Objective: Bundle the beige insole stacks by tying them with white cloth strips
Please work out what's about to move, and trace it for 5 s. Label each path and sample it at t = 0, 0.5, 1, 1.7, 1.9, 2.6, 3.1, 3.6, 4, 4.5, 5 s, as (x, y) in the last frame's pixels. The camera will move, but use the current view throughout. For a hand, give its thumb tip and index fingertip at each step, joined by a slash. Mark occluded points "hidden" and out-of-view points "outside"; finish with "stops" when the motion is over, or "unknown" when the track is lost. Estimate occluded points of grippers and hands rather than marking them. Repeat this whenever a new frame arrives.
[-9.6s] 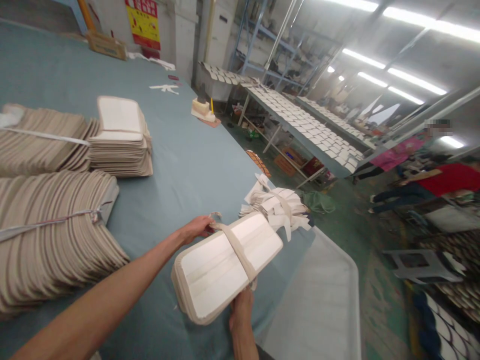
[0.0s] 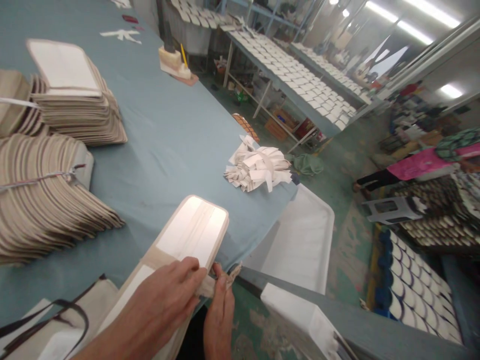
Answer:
stack of white and beige insoles: hidden (177, 266) (174, 289) stops
off-white cloth strip: (205, 283) (212, 283) (170, 234) (201, 255) (206, 259) (206, 259) (199, 266) (201, 272) (201, 271) (201, 275) (200, 270)
right hand: (220, 281)/(216, 269) (218, 294)/(216, 272) (231, 311)/(231, 282) (228, 314)/(218, 287) (225, 302)/(211, 282) (223, 294)/(210, 275) (199, 297)/(187, 276) (205, 274)/(205, 267) (209, 272)/(206, 275) (213, 274)/(208, 286) (201, 275)/(201, 290)

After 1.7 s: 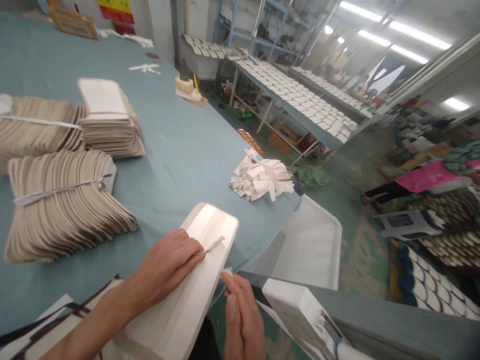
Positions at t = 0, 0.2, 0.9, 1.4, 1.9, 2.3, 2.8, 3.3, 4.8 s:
off-white cloth strip: (210, 249) (214, 254) (214, 254) (208, 259) (209, 266) (209, 265) (209, 269) (208, 265) (211, 268)
left hand: (203, 254)/(197, 264) (208, 257)/(205, 266) (206, 259)/(204, 268) (211, 269)/(204, 278) (210, 265)/(211, 275) (211, 264)/(204, 278) (204, 260)/(194, 277) (208, 265)/(193, 282) (205, 269)/(210, 271)
right hand: (233, 300)/(224, 278) (230, 290)/(218, 273) (228, 281)/(217, 267) (209, 283)/(199, 265) (213, 267)/(213, 263) (217, 266)/(213, 270) (220, 267)/(215, 279) (208, 271)/(208, 285) (227, 263)/(219, 268)

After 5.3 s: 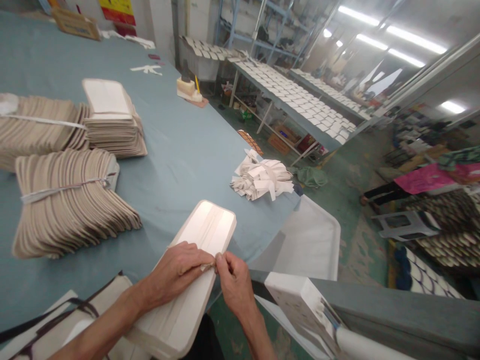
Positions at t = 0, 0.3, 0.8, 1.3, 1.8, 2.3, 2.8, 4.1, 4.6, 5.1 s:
left hand: (208, 266)/(214, 269) (209, 265)/(216, 268) (207, 259)/(212, 263) (201, 258)/(198, 266) (199, 261)/(194, 271) (212, 264)/(201, 277) (206, 264)/(195, 273) (194, 261)/(185, 271) (196, 261)/(187, 269) (195, 259)/(186, 267)
right hand: (220, 254)/(220, 275) (220, 250)/(222, 276) (223, 258)/(226, 278) (230, 261)/(228, 280) (223, 257)/(212, 266) (220, 259)/(217, 273) (226, 261)/(224, 276) (233, 266)/(224, 280) (217, 262)/(217, 277) (217, 263)/(214, 274)

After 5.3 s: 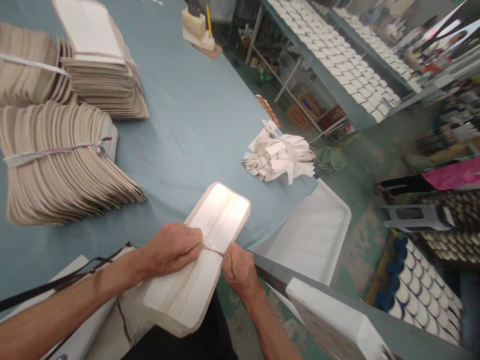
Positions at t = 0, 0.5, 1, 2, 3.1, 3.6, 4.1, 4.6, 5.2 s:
off-white cloth strip: (212, 249) (209, 256) (211, 257) (226, 255) (236, 258) (240, 260) (238, 261) (241, 261) (235, 272)
left hand: (201, 248)/(190, 255) (200, 256)/(191, 265) (206, 258)/(196, 272) (222, 260)/(222, 264) (230, 270)/(235, 267) (237, 270)/(236, 273) (237, 272)/(235, 274) (236, 272)/(236, 274) (235, 270)/(233, 270)
right hand: (227, 254)/(223, 264) (216, 258)/(219, 267) (214, 256)/(218, 263) (227, 255)/(220, 260) (244, 255)/(231, 259) (248, 257)/(237, 265) (262, 261)/(251, 271) (247, 268)/(234, 266) (238, 286)/(232, 288)

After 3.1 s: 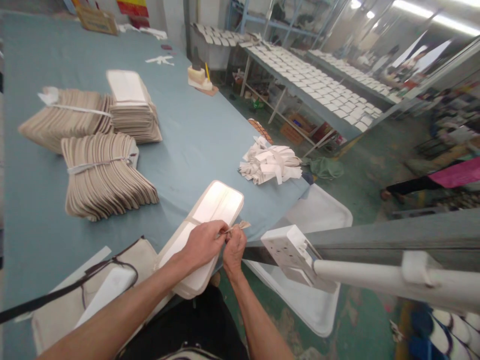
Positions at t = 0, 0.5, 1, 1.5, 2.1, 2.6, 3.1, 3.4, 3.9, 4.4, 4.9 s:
off-white cloth strip: (229, 230) (231, 229) (229, 229) (232, 231) (226, 236) (225, 236) (224, 238) (224, 233) (223, 233) (221, 239) (220, 239)
left hand: (223, 236)/(227, 235) (227, 232)/(227, 237) (227, 234)/(227, 239) (227, 235)/(228, 239) (226, 234)/(225, 235) (223, 236)/(224, 239) (221, 239)/(223, 242) (223, 236)/(221, 240) (226, 235)/(220, 237) (223, 238)/(219, 236) (214, 242)/(217, 240)
right hand: (235, 229)/(226, 235) (237, 227)/(230, 237) (248, 229)/(240, 239) (236, 236)/(228, 239) (228, 244)/(225, 249) (232, 234)/(227, 243) (227, 229)/(225, 238) (227, 235)/(224, 235) (233, 229)/(231, 243) (224, 245)/(222, 259) (228, 243)/(225, 255)

